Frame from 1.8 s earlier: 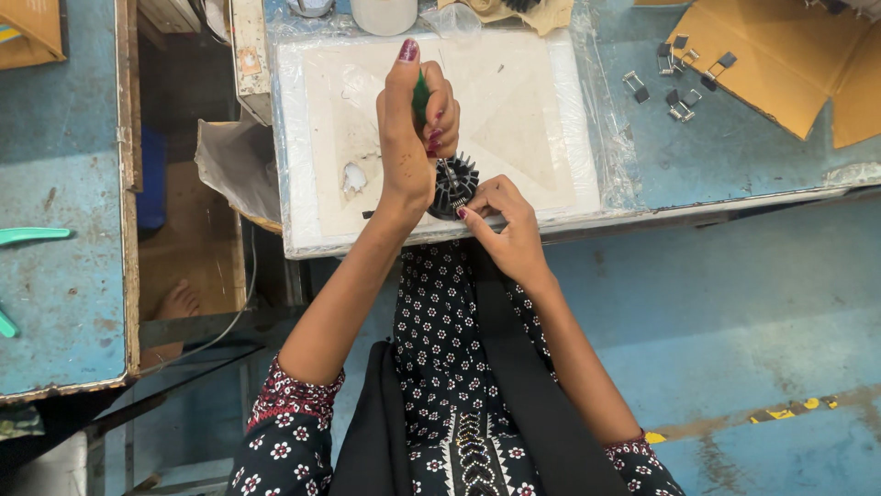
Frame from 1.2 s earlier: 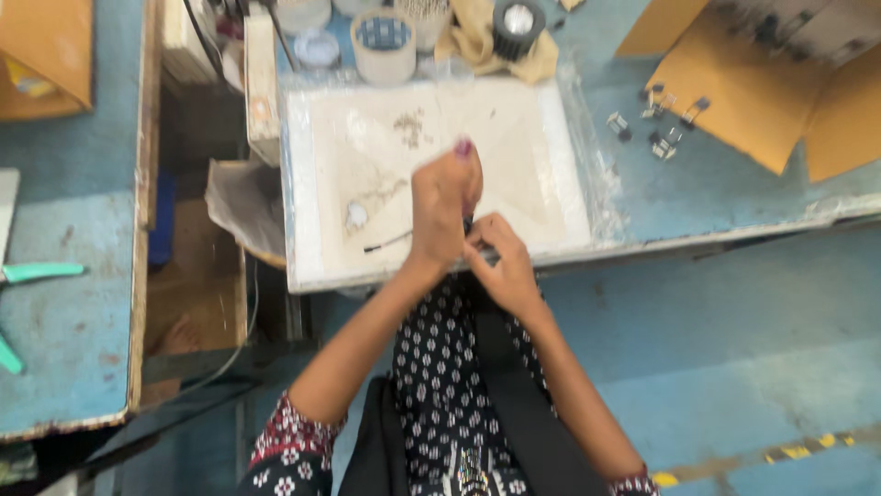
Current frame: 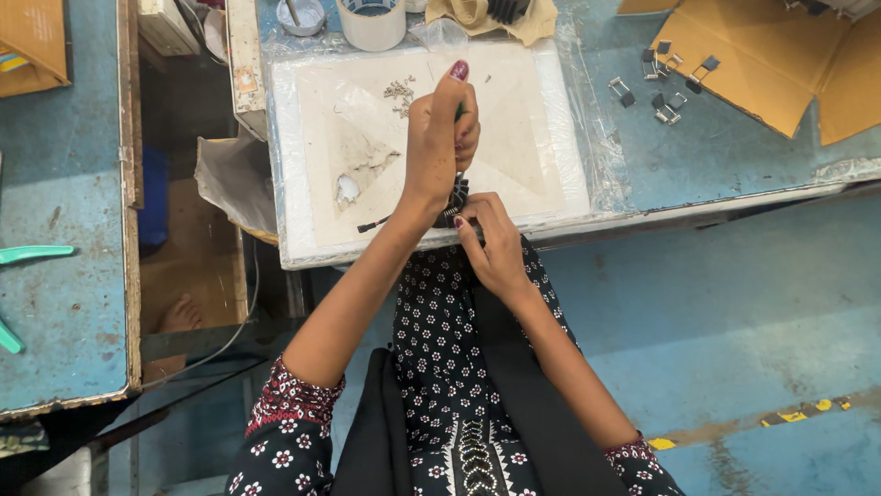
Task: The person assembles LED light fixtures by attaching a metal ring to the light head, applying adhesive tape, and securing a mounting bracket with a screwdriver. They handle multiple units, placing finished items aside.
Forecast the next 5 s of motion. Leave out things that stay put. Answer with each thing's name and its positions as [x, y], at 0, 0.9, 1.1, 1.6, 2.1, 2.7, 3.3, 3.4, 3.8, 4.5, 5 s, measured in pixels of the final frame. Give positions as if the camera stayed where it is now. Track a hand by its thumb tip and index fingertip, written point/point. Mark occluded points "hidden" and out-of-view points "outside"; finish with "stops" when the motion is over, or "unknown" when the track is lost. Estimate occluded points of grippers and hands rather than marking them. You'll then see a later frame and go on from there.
green-handled screwdriver: [457, 127] [458, 111] [454, 115] [285, 138] [302, 129] [385, 117] stops
black finned LED light fixture: [453, 201] [453, 201] [456, 199] [453, 187] [457, 191] [455, 196] [453, 196] [453, 195] [468, 189] [487, 183] [528, 181]
left hand: [450, 73]/[450, 136] [445, 63]/[443, 129] [444, 66]/[447, 130] [319, 148]/[353, 150] [322, 172]/[332, 177] [315, 148]/[333, 156] [398, 151]/[374, 119] [393, 149]/[371, 120] [386, 150]/[373, 121] [303, 97]/[403, 59] [494, 209]/[541, 147]
right hand: [460, 220]/[464, 216] [473, 211]/[471, 218] [467, 216]/[472, 214] [437, 211]/[479, 163] [439, 217]/[483, 169] [438, 221]/[482, 174] [433, 220]/[480, 176] [434, 218]/[481, 177] [452, 211]/[489, 178] [472, 202]/[493, 173] [558, 151]/[523, 180]

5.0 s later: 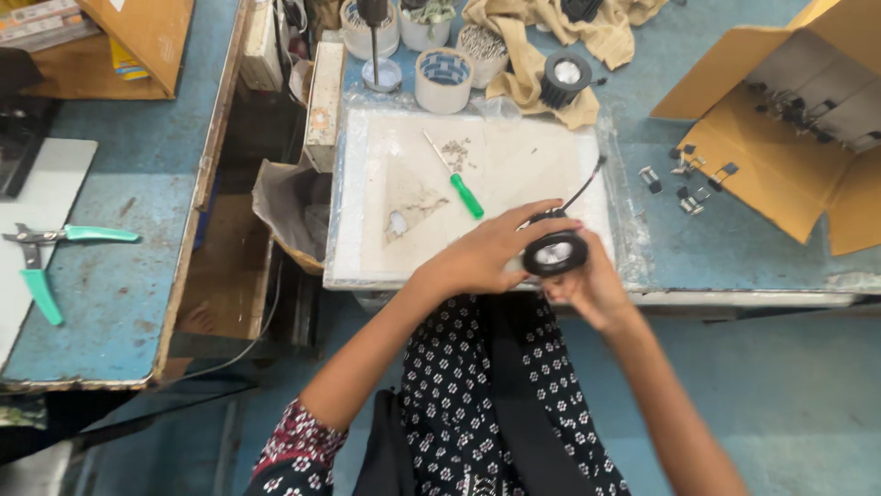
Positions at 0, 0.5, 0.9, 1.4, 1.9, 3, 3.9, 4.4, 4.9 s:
black finned LED light fixture: [553, 248] [528, 200] [524, 201] [518, 195] [517, 195] [517, 195] [517, 195] [523, 190] [516, 243]
metal spring clip with black tip: [650, 179] [650, 179] [656, 181] [659, 175] [659, 180] [503, 308] [513, 297] [555, 286] [546, 282]
left hand: [517, 269]/[571, 219] [536, 236]/[516, 172] [530, 238]/[500, 166] [499, 221]/[496, 166] [477, 209]/[483, 191] [477, 301]/[476, 326] [500, 282]/[490, 308] [533, 219]/[501, 175] [505, 269]/[524, 223]
right hand: [583, 225]/[546, 247] [617, 229]/[602, 246] [644, 178]/[660, 170] [645, 170]/[659, 163] [640, 183]/[640, 174] [487, 313]/[494, 307] [508, 314]/[508, 291] [551, 295]/[549, 277] [553, 288]/[531, 277]

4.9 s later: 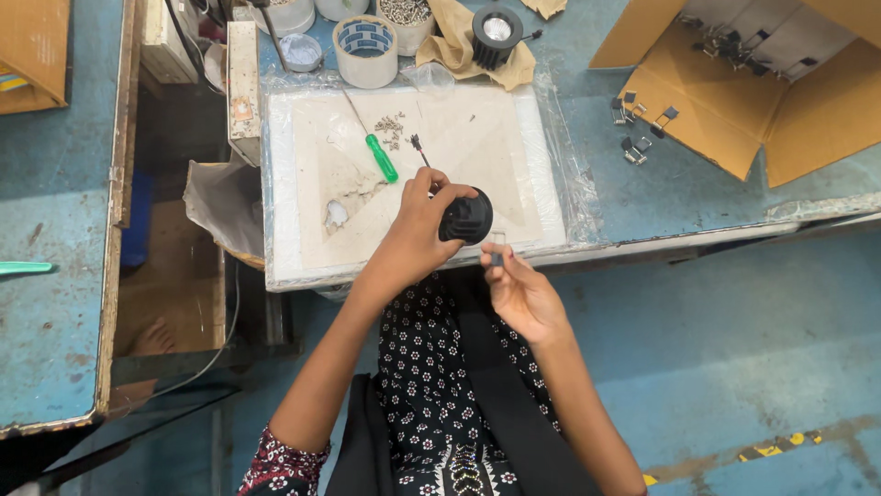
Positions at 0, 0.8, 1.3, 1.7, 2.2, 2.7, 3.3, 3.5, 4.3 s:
black finned LED light fixture: [464, 216] [471, 231] [454, 240] [454, 238] [449, 236] stops
metal spring clip with black tip: [496, 252] [497, 250] [479, 239] [482, 235] [480, 232] [472, 240] stops
left hand: [459, 242]/[471, 195] [477, 247]/[482, 214] [474, 207]/[471, 211] [479, 215]/[470, 218] [474, 219]/[473, 218] [471, 220]/[467, 221] [470, 224]/[467, 220] stops
right hand: [512, 254]/[490, 245] [502, 241]/[492, 230] [488, 226]/[478, 217] [490, 220]/[488, 224] [488, 219]/[488, 224] [478, 242]/[467, 254] [468, 245]/[471, 266] [469, 246]/[473, 266] [468, 248]/[482, 258]

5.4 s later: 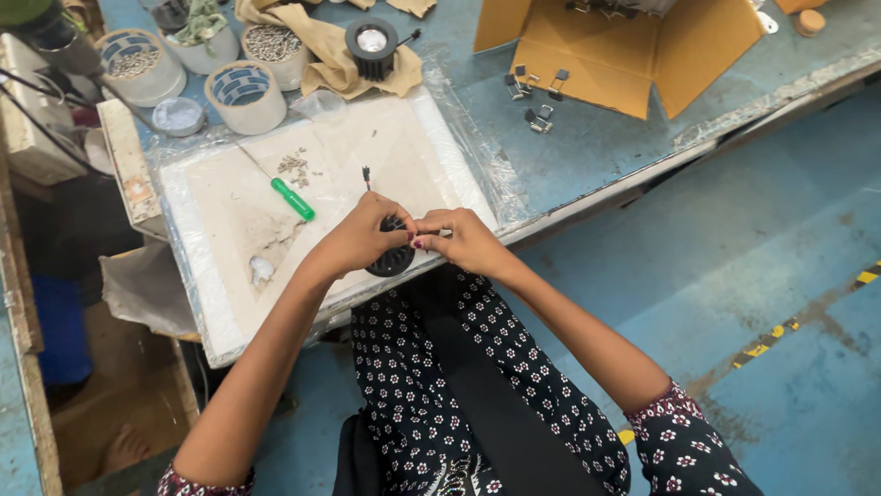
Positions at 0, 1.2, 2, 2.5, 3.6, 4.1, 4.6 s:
green-handled screwdriver: [281, 189] [281, 189] [193, 174] [280, 195] [403, 199] [352, 172] [351, 168]
black finned LED light fixture: [391, 251] [385, 250] [368, 245] [369, 245] [356, 252] [377, 255] [375, 256]
metal spring clip with black tip: [429, 234] [432, 248] [410, 261] [411, 261] [412, 269] [400, 265] [402, 258]
left hand: [410, 240]/[410, 235] [393, 235]/[394, 205] [203, 172]/[179, 173] [217, 164]/[290, 191] [391, 176]/[402, 220] [330, 135]/[353, 190] [322, 131]/[347, 184]
right hand: [415, 243]/[409, 236] [414, 261]/[418, 250] [386, 262]/[399, 261] [388, 264]/[399, 261] [389, 268]/[392, 248] [394, 264]/[396, 261] [400, 255]/[399, 260]

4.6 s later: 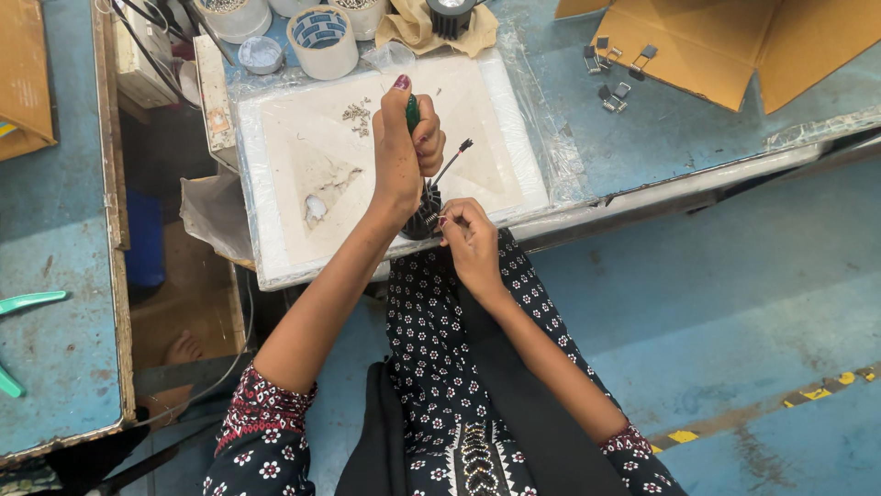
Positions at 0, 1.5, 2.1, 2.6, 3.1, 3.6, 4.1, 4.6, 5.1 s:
green-handled screwdriver: [413, 121] [260, 172] [318, 169] [312, 145] [340, 126] stops
black finned LED light fixture: [423, 211] [423, 199] [605, 37] [572, 37] stops
black finned LED light fixture: [450, 12] [450, 12] [450, 12] outside [461, 18] [458, 123] [440, 136] [439, 149] [443, 150]
left hand: [391, 82]/[407, 139] [205, 177]/[289, 205] [307, 130]/[297, 121] [338, 132]/[298, 110] [332, 129]/[284, 109] [485, 167]/[437, 92] [462, 167]/[430, 116] [449, 183]/[424, 131] [447, 173]/[425, 125]
right hand: [446, 220]/[445, 225] [412, 226]/[448, 178] [574, 71]/[561, 47] [460, 31]/outside outside [510, 111]/[473, 117] [472, 128]/[453, 122] [460, 142]/[457, 92] [435, 162]/[472, 98]

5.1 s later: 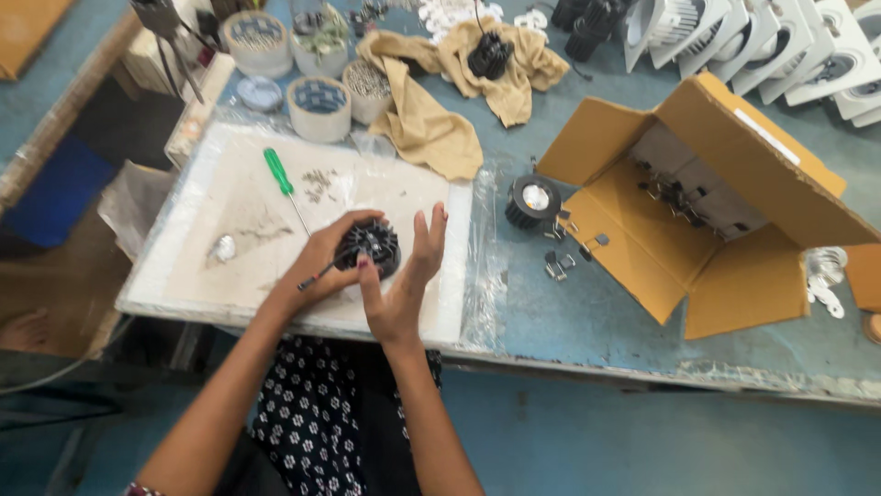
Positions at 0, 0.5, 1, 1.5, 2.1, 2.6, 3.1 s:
left hand: [380, 268]/[380, 215] [381, 267]/[381, 212] [383, 267]/[380, 212] [401, 264]/[387, 206] [370, 276]/[365, 224] [329, 265]/[315, 242] [336, 259]/[329, 243]
right hand: [363, 255]/[424, 213] [382, 238]/[434, 203] [396, 246]/[439, 209] [434, 235]/[446, 211] [545, 265]/[494, 230] [757, 330]/[722, 280] [557, 254]/[558, 242]

